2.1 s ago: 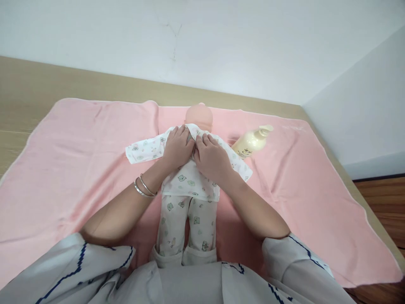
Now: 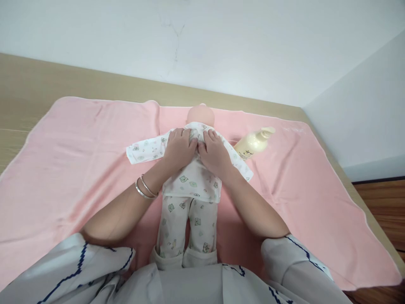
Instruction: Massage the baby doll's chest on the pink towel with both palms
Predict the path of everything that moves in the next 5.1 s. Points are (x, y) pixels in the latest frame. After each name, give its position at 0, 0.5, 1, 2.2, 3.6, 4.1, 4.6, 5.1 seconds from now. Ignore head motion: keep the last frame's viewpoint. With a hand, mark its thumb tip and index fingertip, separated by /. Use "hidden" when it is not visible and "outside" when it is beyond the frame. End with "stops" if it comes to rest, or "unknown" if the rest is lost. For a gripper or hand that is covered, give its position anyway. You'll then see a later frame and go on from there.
left hand: (192, 138)/(193, 135) (195, 138)/(201, 135) (191, 138)/(192, 135) (194, 139)/(194, 131) (188, 137)/(192, 141) (191, 136)/(191, 129) (192, 138)/(193, 133) (189, 142)/(194, 146)
right hand: (200, 141)/(203, 130) (199, 145)/(204, 131) (198, 150)/(195, 139) (200, 141)/(202, 129) (194, 153)/(199, 136) (200, 141)/(203, 128) (200, 141)/(203, 127) (193, 150)/(197, 132)

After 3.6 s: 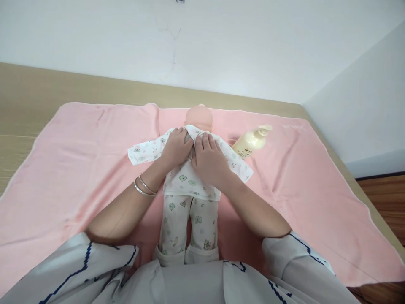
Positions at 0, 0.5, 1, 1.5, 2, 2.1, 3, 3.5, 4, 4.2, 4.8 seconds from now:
left hand: (187, 138)/(191, 142) (190, 137)/(190, 130) (191, 139)/(192, 134) (188, 142)/(193, 146) (189, 139)/(194, 137) (191, 140)/(194, 135) (190, 138)/(194, 138) (190, 141)/(196, 146) (188, 136)/(193, 133) (188, 135)/(190, 128) (192, 138)/(193, 133)
right hand: (193, 152)/(198, 136) (199, 141)/(202, 128) (199, 141)/(202, 127) (192, 150)/(195, 132) (197, 146)/(194, 133) (198, 143)/(198, 131) (201, 140)/(204, 127) (197, 148)/(201, 132) (198, 145)/(197, 131) (199, 141)/(201, 128) (198, 142)/(201, 128)

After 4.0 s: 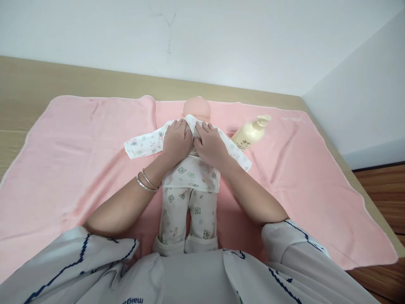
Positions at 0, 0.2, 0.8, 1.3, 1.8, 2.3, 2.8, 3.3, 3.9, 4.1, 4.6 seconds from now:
left hand: (186, 128)/(191, 126) (186, 128)/(188, 121) (190, 130)/(192, 126) (192, 138)/(194, 131) (188, 130)/(190, 130) (189, 130)/(189, 126) (192, 136)/(195, 127) (188, 133)/(193, 130) (186, 129)/(188, 122) (189, 131)/(192, 123) (186, 130)/(191, 130)
right hand: (197, 137)/(195, 124) (197, 134)/(199, 120) (197, 135)/(200, 121) (199, 133)/(203, 119) (196, 137)/(201, 127) (197, 132)/(203, 118) (196, 132)/(202, 121) (197, 136)/(198, 125) (196, 132)/(203, 119) (196, 131)/(204, 118) (195, 135)/(201, 123)

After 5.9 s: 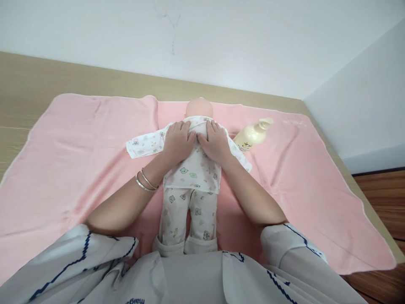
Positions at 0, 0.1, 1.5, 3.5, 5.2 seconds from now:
right hand: (199, 133)/(207, 120) (198, 132)/(206, 120) (194, 143)/(201, 128) (200, 135)/(201, 126) (196, 140)/(196, 132)

